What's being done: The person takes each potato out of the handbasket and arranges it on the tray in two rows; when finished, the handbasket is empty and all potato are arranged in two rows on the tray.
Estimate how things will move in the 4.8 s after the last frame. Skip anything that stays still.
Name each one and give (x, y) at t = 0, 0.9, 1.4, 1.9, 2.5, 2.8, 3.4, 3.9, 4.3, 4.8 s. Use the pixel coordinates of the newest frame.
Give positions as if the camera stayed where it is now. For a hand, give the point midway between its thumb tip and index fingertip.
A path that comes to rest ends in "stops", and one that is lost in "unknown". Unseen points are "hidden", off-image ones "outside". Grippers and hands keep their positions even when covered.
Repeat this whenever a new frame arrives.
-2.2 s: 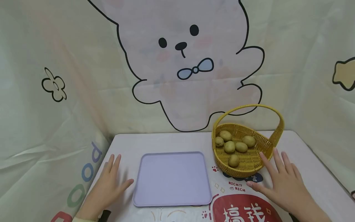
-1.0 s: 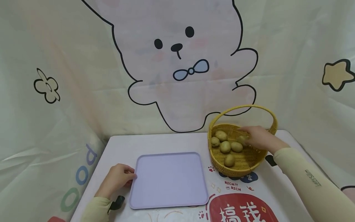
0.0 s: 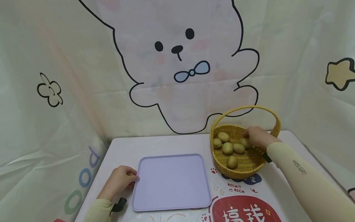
yellow potato: (246, 142) (247, 144) (240, 146) (207, 157) (160, 164) (153, 167) (153, 166) (155, 166) stops
right hand: (248, 140) (251, 146) (243, 145) (211, 157) (164, 164) (156, 166) (155, 166) (158, 166) (159, 166) (168, 161)

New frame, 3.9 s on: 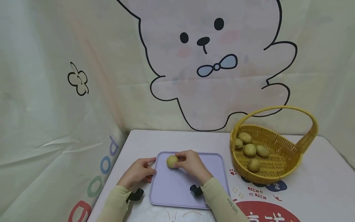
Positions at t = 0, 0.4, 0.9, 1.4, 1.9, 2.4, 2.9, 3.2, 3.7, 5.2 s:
yellow potato: (245, 138) (245, 138) (245, 138) (245, 138) (245, 138) (245, 138) (245, 137) (245, 138) (247, 138) (201, 160)
right hand: (176, 162) (177, 162) (187, 158) (232, 155) (255, 142) (254, 138) (250, 138) (250, 138) (253, 138) (205, 161)

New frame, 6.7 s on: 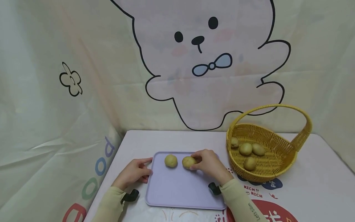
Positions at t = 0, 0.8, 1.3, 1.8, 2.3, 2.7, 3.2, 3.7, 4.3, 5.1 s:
yellow potato: (250, 163) (250, 163) (250, 163) (250, 163) (249, 164) (249, 164) (249, 162) (247, 148) (220, 160) (206, 161)
right hand: (193, 164) (193, 164) (205, 166) (246, 160) (253, 161) (252, 162) (252, 162) (250, 149) (224, 160) (208, 161)

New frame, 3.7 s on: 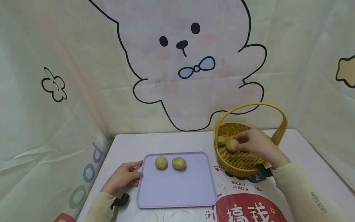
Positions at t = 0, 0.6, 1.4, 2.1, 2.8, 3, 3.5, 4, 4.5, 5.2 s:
yellow potato: (232, 145) (208, 157) (195, 160) (195, 161) (197, 167) stops
right hand: (235, 146) (212, 158) (197, 160) (198, 161) (199, 163) (205, 162) (233, 150) (235, 143) (234, 145) (234, 147)

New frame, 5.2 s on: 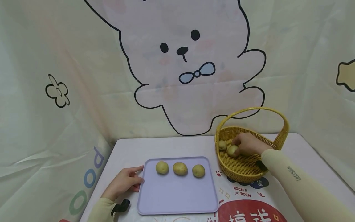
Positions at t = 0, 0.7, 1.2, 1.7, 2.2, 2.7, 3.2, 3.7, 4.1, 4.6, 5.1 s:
yellow potato: (233, 151) (233, 147) (204, 163) (165, 180) (155, 189) stops
right hand: (236, 151) (234, 148) (207, 165) (167, 182) (156, 191) (156, 193) (157, 192) (161, 190) (188, 182) (229, 155) (239, 146)

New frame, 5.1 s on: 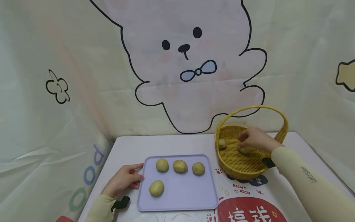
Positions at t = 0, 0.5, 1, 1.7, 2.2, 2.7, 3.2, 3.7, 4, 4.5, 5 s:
yellow potato: (244, 149) (244, 149) (245, 149) (244, 148) (241, 146) (225, 157) (195, 170) (179, 185) (177, 187) stops
right hand: (240, 144) (245, 145) (247, 148) (246, 151) (241, 149) (225, 160) (195, 172) (180, 186) (177, 190) stops

